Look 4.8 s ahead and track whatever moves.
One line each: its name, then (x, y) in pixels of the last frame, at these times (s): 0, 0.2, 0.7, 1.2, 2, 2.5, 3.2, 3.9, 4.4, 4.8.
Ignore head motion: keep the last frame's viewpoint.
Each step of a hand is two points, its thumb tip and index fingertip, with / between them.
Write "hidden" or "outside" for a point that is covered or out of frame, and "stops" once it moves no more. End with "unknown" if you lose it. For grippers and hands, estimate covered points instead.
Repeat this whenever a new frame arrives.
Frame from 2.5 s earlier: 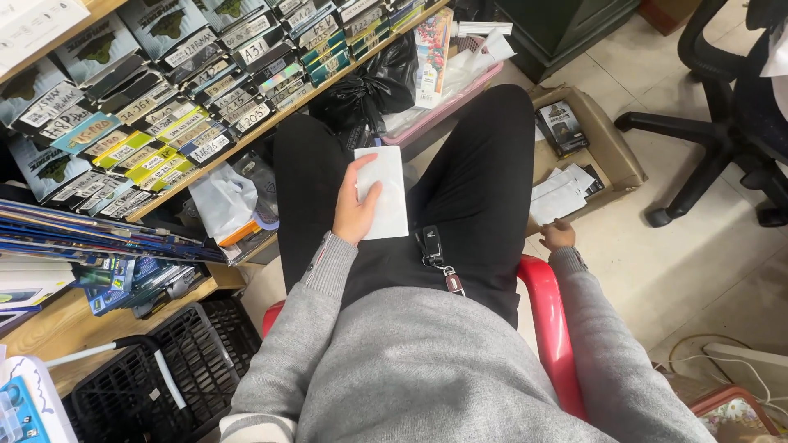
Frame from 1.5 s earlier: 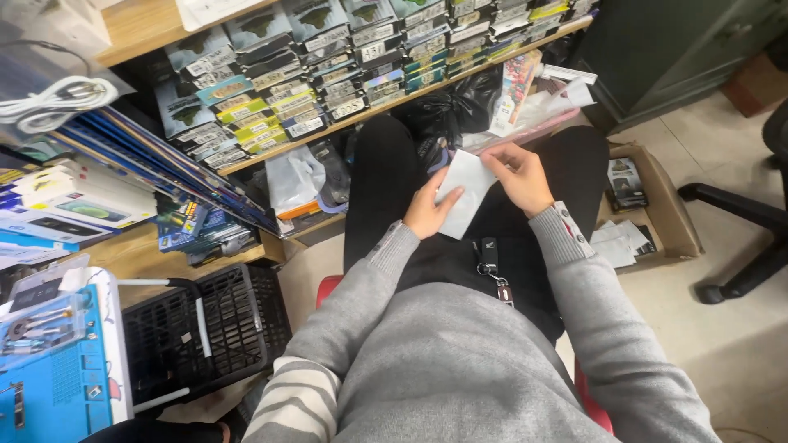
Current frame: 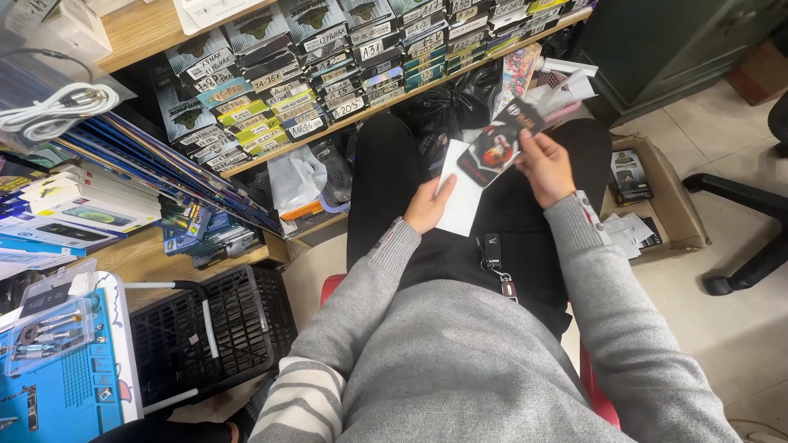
white paper sleeve: (463, 190) (465, 194) (462, 191) (441, 180) (463, 194) (456, 189) (461, 194) (459, 192) (461, 193) (463, 199)
screen protector with black printed backing: (500, 143) (488, 151) (478, 148) (449, 130) (485, 150) (473, 143) (485, 150) (481, 147) (483, 145) (491, 157)
left hand: (452, 177)/(457, 193) (468, 179)/(466, 197) (465, 174)/(463, 191) (440, 165)/(446, 174) (467, 177)/(467, 192) (458, 171)/(458, 187) (466, 177)/(466, 190) (460, 176)/(461, 191) (460, 178)/(461, 190) (472, 186)/(469, 200)
right hand: (522, 132)/(522, 146) (505, 139)/(501, 145) (506, 141)/(505, 108) (458, 185)/(443, 171) (532, 128)/(521, 107) (479, 156)/(465, 135) (504, 138)/(488, 127) (469, 164)/(461, 139) (467, 169)/(447, 164) (522, 129)/(513, 107)

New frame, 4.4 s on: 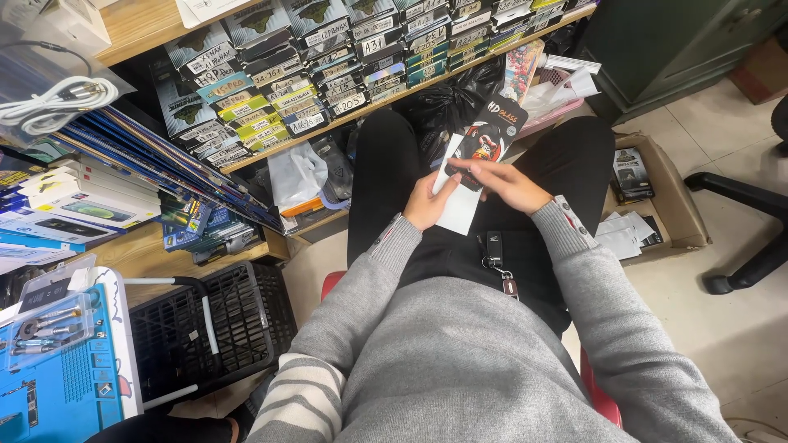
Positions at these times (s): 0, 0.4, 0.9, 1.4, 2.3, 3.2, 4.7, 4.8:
screen protector with black printed backing: (486, 141) (494, 154) (478, 140) (475, 134) (468, 136) (474, 137) (493, 154) (493, 154)
right hand: (469, 165)/(450, 160) (525, 125)/(516, 104) (471, 160)/(464, 129) (469, 165)/(452, 161) (473, 163)/(462, 138) (501, 138)/(480, 144) (529, 122)/(520, 100) (526, 126)/(523, 100)

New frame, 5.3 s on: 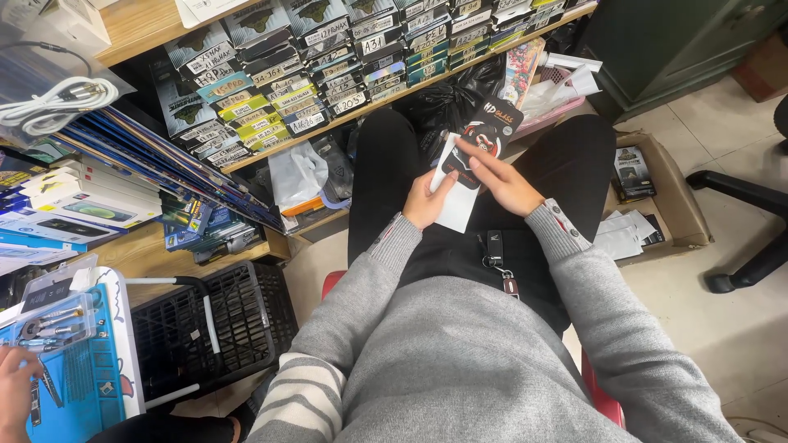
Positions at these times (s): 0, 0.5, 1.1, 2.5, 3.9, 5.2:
right hand: (468, 159)/(453, 140) (481, 150)/(459, 157) (520, 125)/(511, 103) (515, 133)/(508, 109) (516, 132)/(510, 109) (487, 153)/(471, 164)

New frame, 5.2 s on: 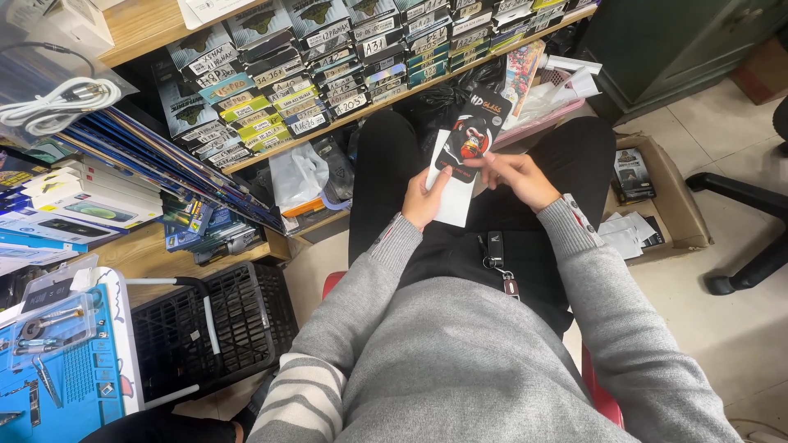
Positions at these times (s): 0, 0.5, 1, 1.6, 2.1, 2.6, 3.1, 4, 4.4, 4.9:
white paper sleeve: (454, 183) (465, 193) (462, 190) (460, 189) (466, 196) (464, 192) (457, 186) (456, 185) (450, 180) (465, 189)
screen protector with black printed backing: (473, 135) (489, 150) (486, 145) (485, 141) (493, 153) (488, 148) (477, 137) (476, 139) (464, 130) (487, 141)
left hand: (456, 163)/(459, 176) (468, 175)/(466, 192) (467, 171)/(465, 190) (457, 173)/(459, 185) (473, 178)/(470, 195) (468, 174)/(466, 191) (456, 171)/(458, 184) (458, 166)/(459, 184) (448, 161)/(453, 175) (472, 176)/(470, 186)
right hand: (487, 154)/(471, 165) (523, 130)/(525, 106) (488, 151)/(484, 122) (464, 176)/(444, 169) (527, 123)/(504, 110) (496, 142)/(489, 116) (459, 181)/(443, 163) (474, 161)/(467, 131) (493, 145)/(465, 150) (484, 150)/(480, 143)

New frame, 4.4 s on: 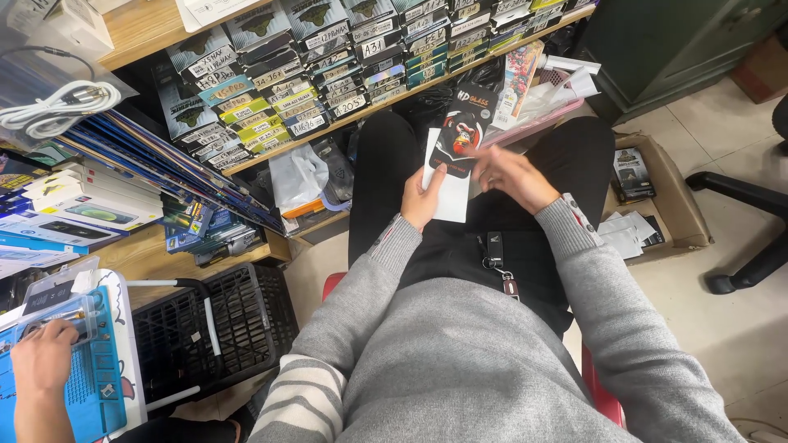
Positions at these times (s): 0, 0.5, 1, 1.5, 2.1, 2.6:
white paper sleeve: (449, 181) (465, 189) (455, 194) (463, 197) stops
screen protector with black printed backing: (463, 130) (487, 141) (486, 144) (524, 117) (509, 121) (495, 132)
left hand: (448, 162)/(452, 175) (472, 176)/(469, 187) (444, 168)/(445, 172) (458, 176)/(459, 180) (457, 174)/(459, 176) (458, 171)/(460, 172)
right hand: (493, 146)/(465, 150) (484, 150)/(480, 143) (480, 149)/(478, 145) (517, 129)/(519, 124) (503, 142)/(502, 135) (488, 153)/(489, 146)

